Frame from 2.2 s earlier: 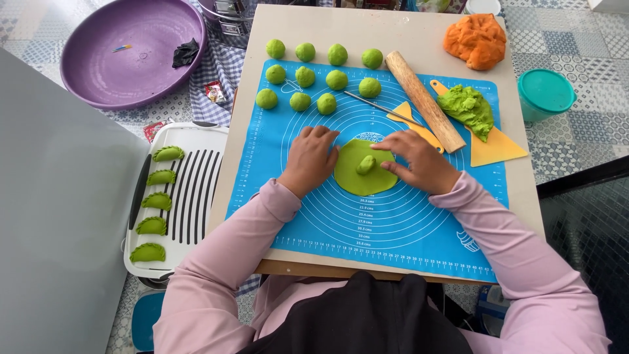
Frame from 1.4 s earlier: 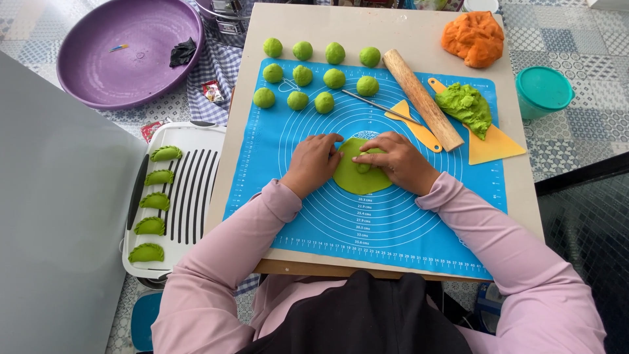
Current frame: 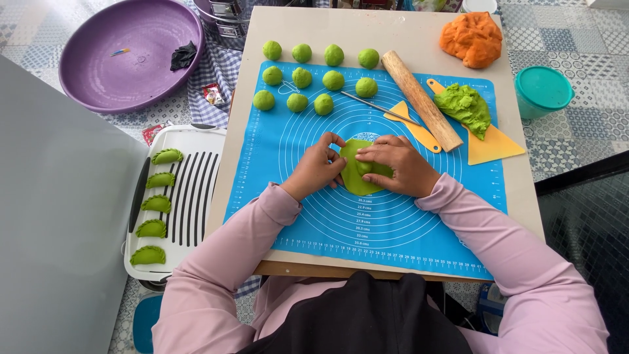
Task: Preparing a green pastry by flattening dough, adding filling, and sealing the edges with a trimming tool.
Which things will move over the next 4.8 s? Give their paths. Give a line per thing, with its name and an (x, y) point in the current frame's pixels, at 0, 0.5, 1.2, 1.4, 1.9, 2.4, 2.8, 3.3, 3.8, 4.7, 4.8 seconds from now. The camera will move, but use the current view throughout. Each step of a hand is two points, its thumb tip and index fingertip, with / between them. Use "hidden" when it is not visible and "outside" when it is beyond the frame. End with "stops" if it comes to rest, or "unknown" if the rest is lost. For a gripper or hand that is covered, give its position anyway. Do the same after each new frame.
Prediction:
green dough pastry: (362, 168) (369, 166) (377, 158) (390, 141) (358, 179) (364, 179) stops
left hand: (345, 161)/(346, 146) (357, 157)/(360, 142) (354, 145)/(356, 124) (345, 137)/(344, 120) (358, 197)/(360, 148) (355, 198)/(362, 191) (348, 170)/(348, 169) (347, 170)/(346, 168) (365, 192)/(372, 163) (366, 204)/(369, 155) (367, 204)/(370, 156)
right hand: (364, 175)/(358, 159) (349, 190)/(357, 156) (378, 149)/(380, 152) (392, 124)/(396, 127) (369, 184)/(362, 178) (378, 190)/(379, 184) (368, 160)/(371, 164) (367, 160)/(369, 162) (369, 158)/(371, 157) (354, 207)/(363, 151) (354, 208)/(363, 152)

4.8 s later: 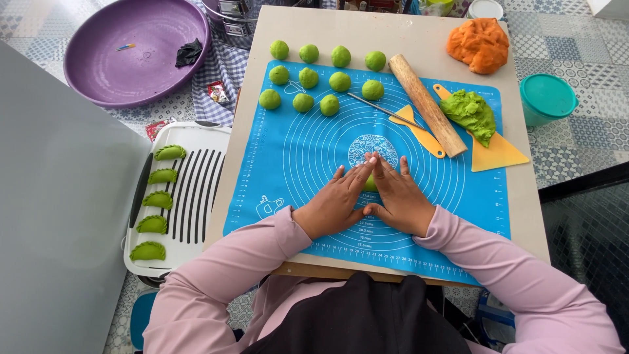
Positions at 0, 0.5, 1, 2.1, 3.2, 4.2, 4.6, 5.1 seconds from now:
left hand: (371, 207)/(376, 159) (375, 218)/(372, 170) (374, 225)/(366, 171) (372, 211)/(366, 171) (376, 212)/(369, 166) (359, 174)/(361, 171) (366, 172)/(366, 175) (365, 179)/(369, 178)
right hand: (358, 212)/(369, 155) (362, 211)/(373, 156) (368, 211)/(382, 159) (370, 210)/(370, 166) (368, 207)/(371, 163) (372, 170)/(373, 171) (381, 172)/(378, 171) (386, 174)/(379, 175)

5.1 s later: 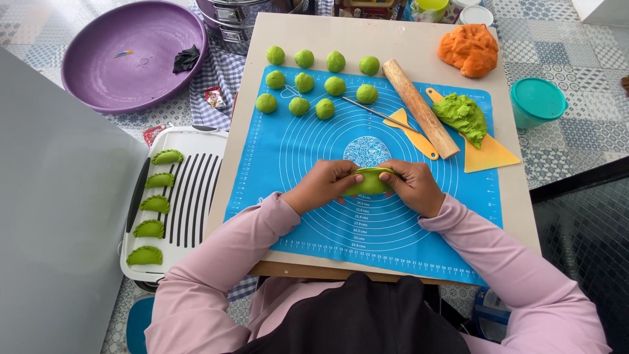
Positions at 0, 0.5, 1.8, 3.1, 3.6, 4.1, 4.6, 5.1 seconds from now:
left hand: (361, 179)/(365, 178) (349, 172)/(347, 173) (301, 218)/(285, 169) (262, 250)/(253, 231) (270, 236)/(261, 230) (298, 249)/(289, 236) (277, 228)/(260, 224) (290, 228)/(274, 217)
right hand: (381, 174)/(374, 175) (375, 175)/(372, 170) (411, 237)/(410, 188) (461, 253)/(455, 253) (463, 246)/(452, 244) (465, 242)/(450, 234) (467, 243)/(452, 235) (463, 236)/(458, 232)

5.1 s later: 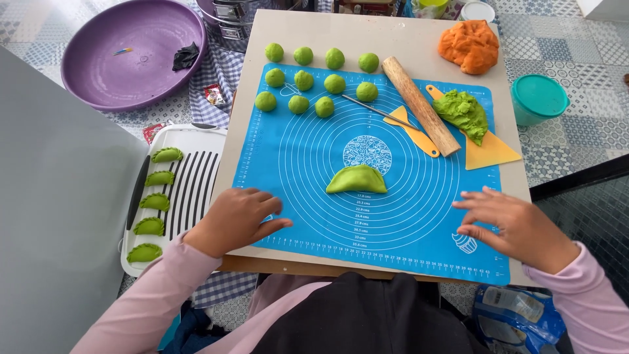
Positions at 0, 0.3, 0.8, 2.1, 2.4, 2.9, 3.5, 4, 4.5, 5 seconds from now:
small yellow spatula: (412, 131) (412, 131) (412, 131) (402, 126) (403, 124) (400, 126) (406, 122) (431, 133) (405, 163) (388, 189)
left hand: (290, 227)/(273, 216) (353, 191)/(349, 169) (368, 206)/(376, 169) (365, 202)/(373, 159) (363, 202)/(374, 161) (364, 202)/(374, 159) (360, 199)/(370, 156) (352, 209)/(357, 149) (358, 204)/(366, 163) (358, 205)/(366, 167)
right hand: (463, 235)/(458, 230) (408, 176)/(411, 172) (405, 154)/(413, 144) (415, 148)/(423, 143) (418, 145)/(423, 140) (415, 148)/(418, 138) (428, 146)/(422, 131) (442, 126)/(452, 113) (402, 154)/(395, 146) (378, 194)/(369, 171)

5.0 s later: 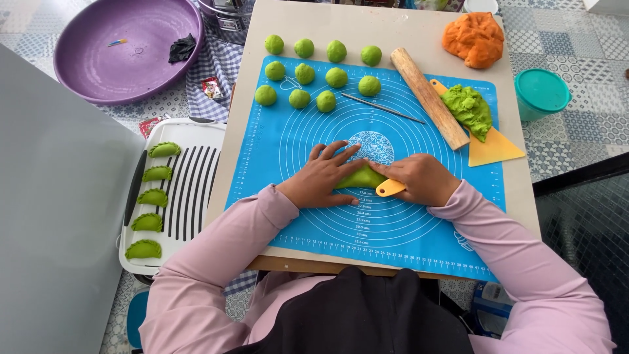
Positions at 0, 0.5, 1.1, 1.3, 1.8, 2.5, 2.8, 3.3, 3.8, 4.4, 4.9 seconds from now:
small yellow spatula: (392, 186) (394, 187) (408, 153) (403, 163) (401, 168) (403, 155) (388, 148) (400, 145) (389, 150) (388, 149) (377, 145)
left hand: (360, 201)/(368, 163) (356, 205)/(361, 163) (357, 203)/(367, 160) (358, 204)/(365, 165) (357, 203)/(365, 166) (355, 202)/(363, 163) (355, 201)/(361, 165) (352, 198)/(357, 165) (351, 197)/(353, 166) (346, 197)/(346, 163) (342, 198)/(343, 164)
right hand: (380, 190)/(372, 167) (384, 190)/(373, 167) (441, 131)/(407, 140) (428, 144)/(401, 154) (423, 155)/(396, 165) (433, 146)/(398, 156) (390, 125)/(372, 139) (382, 141)/(384, 146) (369, 150)/(374, 152) (367, 151)/(375, 153) (362, 155)/(366, 150)

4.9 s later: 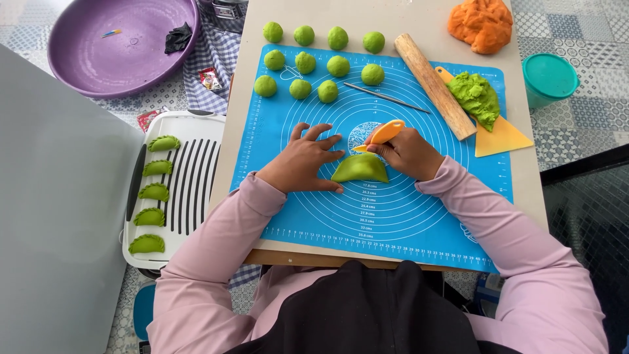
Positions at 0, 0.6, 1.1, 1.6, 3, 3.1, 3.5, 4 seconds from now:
small yellow spatula: (380, 137) (374, 144) (357, 146) (355, 149) (349, 158) (346, 159) (347, 152) (405, 101)
left hand: (344, 191)/(345, 156) (343, 193)/(344, 156) (335, 190)/(336, 151) (335, 189)/(336, 151) (336, 184)/(337, 167) (336, 184)/(338, 167) (335, 181)/(336, 167) (334, 170)/(333, 164)
right hand: (364, 147)/(369, 142) (362, 151)/(367, 149) (346, 155)/(352, 154) (344, 154)/(350, 157) (342, 162)/(339, 140) (337, 165)/(337, 147) (337, 157)/(340, 141) (394, 108)/(397, 72)

